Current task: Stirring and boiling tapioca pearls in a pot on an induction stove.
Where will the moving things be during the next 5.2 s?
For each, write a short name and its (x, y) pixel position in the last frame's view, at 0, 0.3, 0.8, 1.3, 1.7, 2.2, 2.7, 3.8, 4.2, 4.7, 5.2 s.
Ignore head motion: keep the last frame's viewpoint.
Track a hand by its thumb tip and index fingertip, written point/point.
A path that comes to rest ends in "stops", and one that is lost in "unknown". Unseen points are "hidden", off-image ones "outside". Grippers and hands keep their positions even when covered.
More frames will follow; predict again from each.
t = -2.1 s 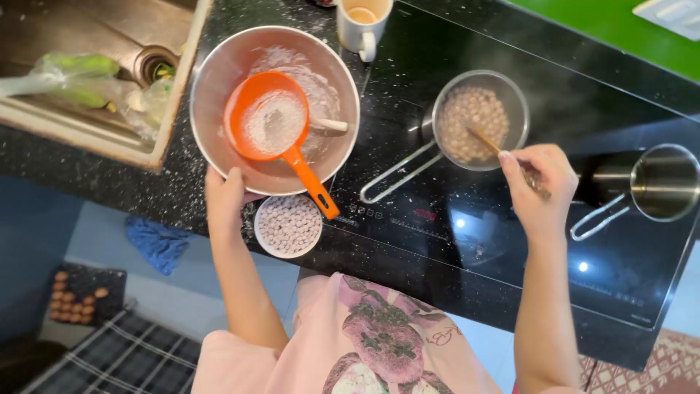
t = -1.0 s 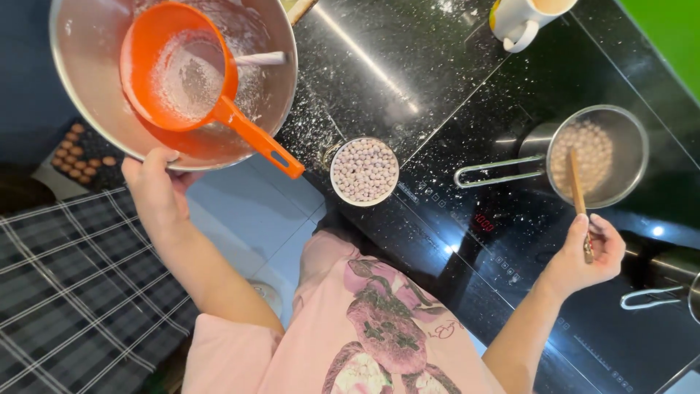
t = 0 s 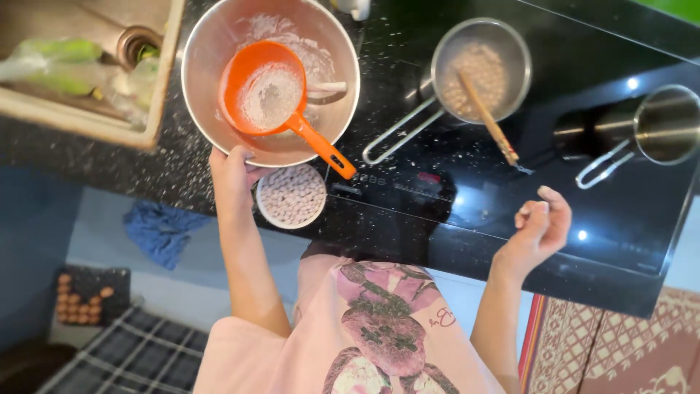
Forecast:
steel mixing bowl with orange sieve and spoon: (270, 81) (288, 73) (379, 97) stops
pair of wooden chopsticks: (488, 118) (488, 118) (519, 169) (563, 211) (564, 182) (573, 203) (547, 185) (611, 190) (635, 208) (588, 213) (600, 169)
left hand: (246, 152)/(242, 127) (253, 140)/(251, 118) (283, 119)/(263, 105) (462, 196)/(461, 160) (458, 199)/(458, 169) stops
right hand: (542, 202)/(542, 193) (519, 202)/(548, 184) (525, 199)/(554, 186) (608, 206)/(586, 202) (593, 189)/(586, 195) (627, 193)/(597, 194) (571, 201)/(572, 182) outside/(652, 197) outside/(676, 216) (621, 203)/(608, 207) (644, 157)/(626, 165)

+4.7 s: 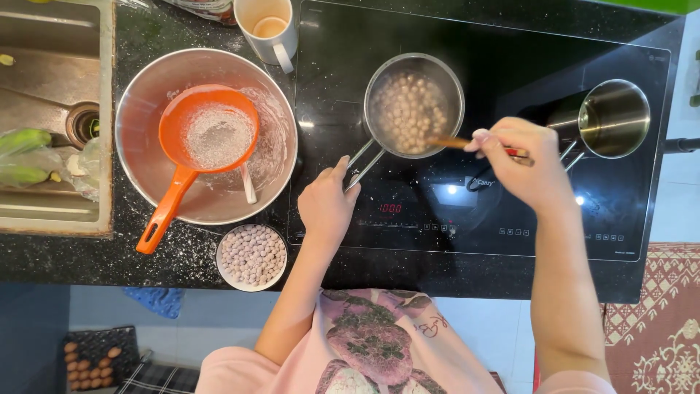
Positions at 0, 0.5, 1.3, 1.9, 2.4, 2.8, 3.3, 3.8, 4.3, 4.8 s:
pair of wooden chopsticks: (479, 148) (470, 104) (509, 139) (510, 146) (506, 148) (480, 160) (491, 140) (479, 133) (478, 127) (463, 122)
right hand: (479, 134)/(473, 141) (473, 87)/(468, 98) (557, 124)/(523, 139) (551, 131)/(524, 145) (543, 134)/(518, 147) (517, 142)/(496, 152) (507, 121)/(497, 132) (492, 100)/(480, 120) (490, 102)/(473, 117) (469, 116)/(456, 120)

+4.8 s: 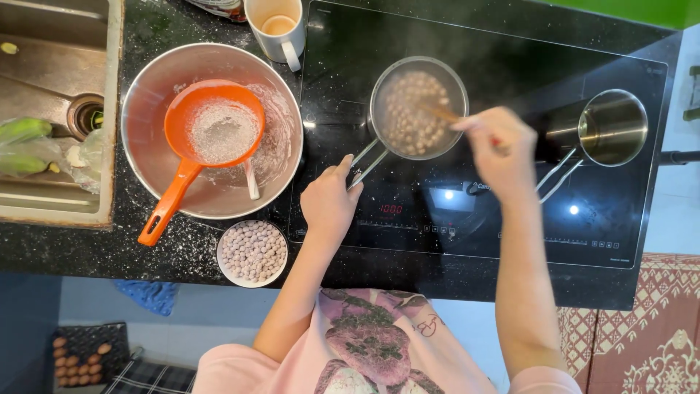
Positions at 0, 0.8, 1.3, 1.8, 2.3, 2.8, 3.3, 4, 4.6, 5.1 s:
pair of wooden chopsticks: (468, 126) (452, 139) (468, 124) (477, 141) (452, 140) (484, 131) (467, 143) (464, 148) (486, 131) (496, 121)
right hand: (474, 120)/(461, 124) (468, 128)/(451, 134) (478, 119)/(464, 122) (504, 112)/(481, 134) (449, 132)/(440, 139) (501, 109)/(481, 125) (495, 119)/(473, 136) (471, 122)/(458, 141) (498, 94)/(484, 120) (539, 107)/(507, 123)

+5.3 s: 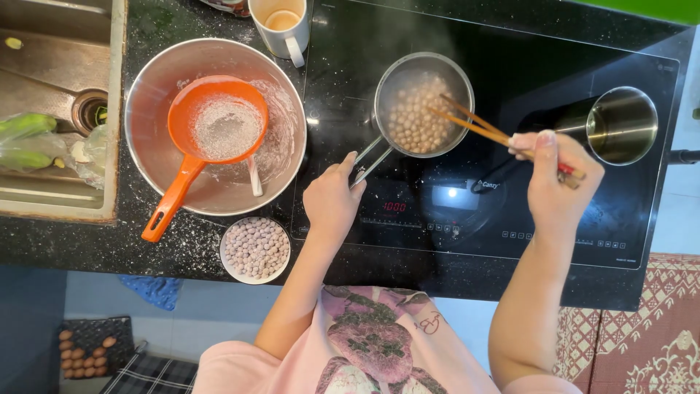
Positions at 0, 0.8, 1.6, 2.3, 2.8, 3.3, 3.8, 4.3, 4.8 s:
pair of wooden chopsticks: (509, 141) (506, 160) (504, 162) (500, 161) (468, 143) (488, 134) (480, 145) (514, 139) (513, 146)
right hand: (547, 131)/(521, 139) (543, 152)/(520, 157) (538, 152)/(516, 160) (535, 151)/(513, 157) (478, 134)/(468, 136) (507, 119)/(490, 127) (502, 122)/(481, 135) (566, 123)/(528, 137) (560, 132)/(527, 145)

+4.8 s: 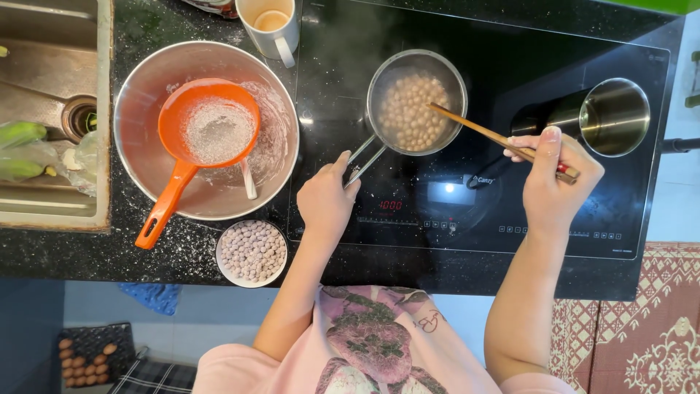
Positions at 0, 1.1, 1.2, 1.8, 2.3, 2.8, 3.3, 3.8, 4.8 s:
pair of wooden chopsticks: (504, 141) (502, 146) (502, 144) (499, 145) (496, 145) (454, 130) (454, 115) (510, 124) (458, 96)
right hand: (550, 126)/(518, 139) (542, 132)/(513, 142) (542, 130)/(513, 141) (537, 130)/(509, 142) (534, 129)/(508, 141) (466, 97)/(448, 118) (475, 96)/(456, 109) (552, 102)/(521, 121) (479, 83)/(465, 94)

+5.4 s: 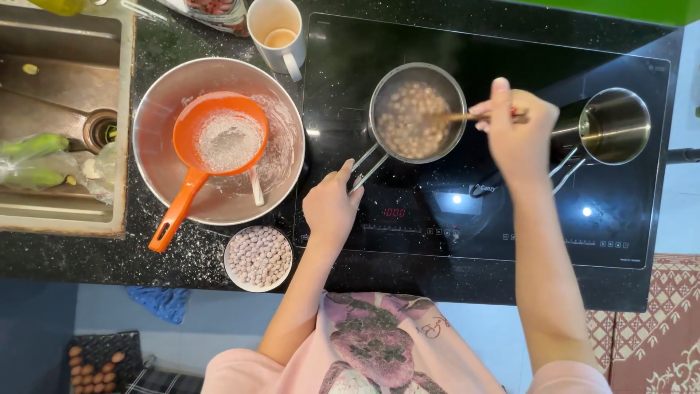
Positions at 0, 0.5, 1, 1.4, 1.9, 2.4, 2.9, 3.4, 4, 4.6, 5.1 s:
pair of wooden chopsticks: (477, 116) (441, 143) (497, 139) (486, 128) (442, 139) (490, 150) (492, 166) stops
right hand: (493, 91)/(472, 115) (455, 139)/(442, 140) (539, 118)/(503, 134) (490, 126)/(486, 124) (453, 127)/(438, 138) (510, 122)/(491, 140) (533, 176)/(507, 174) stops

